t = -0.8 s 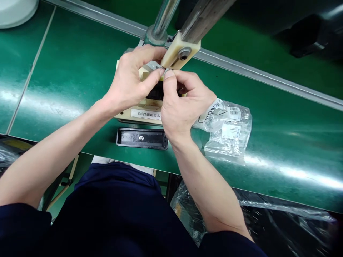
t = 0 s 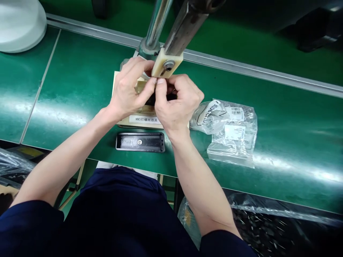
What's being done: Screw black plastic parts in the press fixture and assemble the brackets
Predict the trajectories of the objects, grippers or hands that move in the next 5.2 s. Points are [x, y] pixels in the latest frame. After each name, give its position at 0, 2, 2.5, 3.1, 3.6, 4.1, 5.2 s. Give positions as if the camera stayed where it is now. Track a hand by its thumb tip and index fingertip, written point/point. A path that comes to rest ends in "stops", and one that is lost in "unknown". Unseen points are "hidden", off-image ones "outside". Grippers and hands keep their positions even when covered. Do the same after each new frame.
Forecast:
black plastic clamp arm with knob: [169, 94] [169, 94] [166, 97] [211, 166] [191, 167] [182, 163] [145, 172]
long black plastic bracket housing: [140, 142] [140, 142] [149, 146] [116, 174] [118, 178] [118, 168] [120, 177]
left hand: [160, 77]/[155, 74] [110, 131]/[111, 117] [140, 156]/[141, 138] [109, 165]/[123, 169] [109, 155]/[134, 169] [126, 170]/[127, 160] [118, 165]/[129, 165]

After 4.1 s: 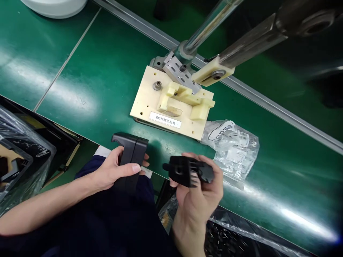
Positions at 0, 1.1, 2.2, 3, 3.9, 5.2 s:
black plastic clamp arm with knob: [189, 171] [149, 171] [142, 179] [145, 187] [137, 180] [139, 180]
long black plastic bracket housing: [130, 161] [127, 170] [123, 176] [121, 179] [120, 180] [125, 176]
left hand: [144, 166]/[140, 155] [134, 159]/[138, 160] [128, 175]/[130, 169] [124, 178]/[126, 179] [123, 177]/[126, 171] [129, 177]/[125, 175]
right hand: [186, 166]/[192, 153] [138, 178]/[137, 150] [134, 184]/[136, 149] [134, 206]/[138, 189] [135, 190]/[137, 180] [135, 183]/[141, 170]

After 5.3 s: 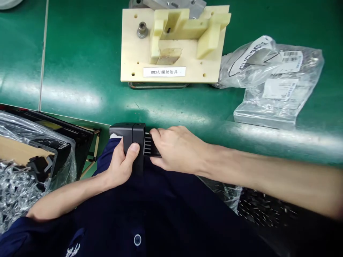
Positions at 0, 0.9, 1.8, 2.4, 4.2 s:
black plastic clamp arm with knob: [151, 145] [151, 151] [187, 147] [240, 136] hidden
long black plastic bracket housing: [133, 144] [124, 147] [154, 121] [194, 137] hidden
left hand: [136, 146]/[136, 147] [137, 167]/[140, 144] [159, 100]/[156, 107] [201, 125]/[195, 119] [160, 132]/[164, 120]
right hand: [151, 155]/[153, 144] [150, 162]/[151, 154] [210, 170]/[186, 123] [212, 158]/[195, 122] unknown

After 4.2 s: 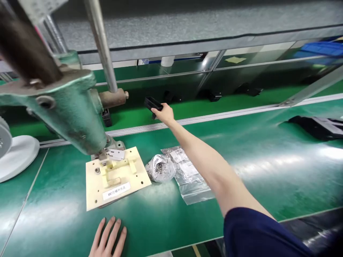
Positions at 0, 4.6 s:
long black plastic bracket housing: [153, 105] [112, 226]
left hand: [127, 248]/[126, 228] outside
right hand: [152, 109]/[158, 106] outside

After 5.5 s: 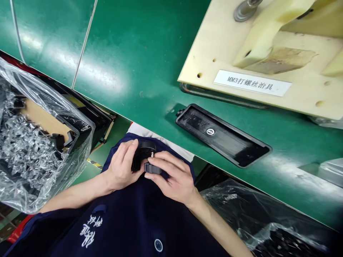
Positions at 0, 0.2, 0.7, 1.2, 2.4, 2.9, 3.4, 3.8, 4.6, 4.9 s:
black plastic clamp arm: [141, 150] [145, 151] [156, 164] [220, 184] [278, 49] stops
black knob screw: [153, 167] [149, 166] [171, 176] hidden [237, 56] stops
left hand: [145, 158]/[138, 139] [149, 169]/[140, 144] [145, 184]/[139, 157] [162, 181]/[186, 175] [307, 20]/outside outside unknown
right hand: [144, 172]/[147, 161] [141, 170]/[147, 158] [162, 190]/[160, 157] [230, 189]/[283, 199] unknown

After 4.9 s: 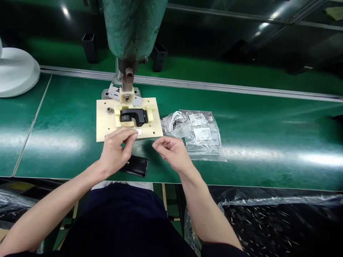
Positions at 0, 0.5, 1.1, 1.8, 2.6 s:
small metal retaining clip: [153, 145] [144, 147] [138, 143] [124, 104] [126, 104]
left hand: [135, 135]/[139, 138] [145, 144]/[142, 151] [136, 141]/[136, 145] [125, 103]/[125, 96] [129, 102]/[128, 98]
right hand: [152, 144]/[154, 148] [145, 151]/[141, 155] [139, 145]/[139, 149] [128, 104]/[124, 106] [125, 101]/[124, 106]

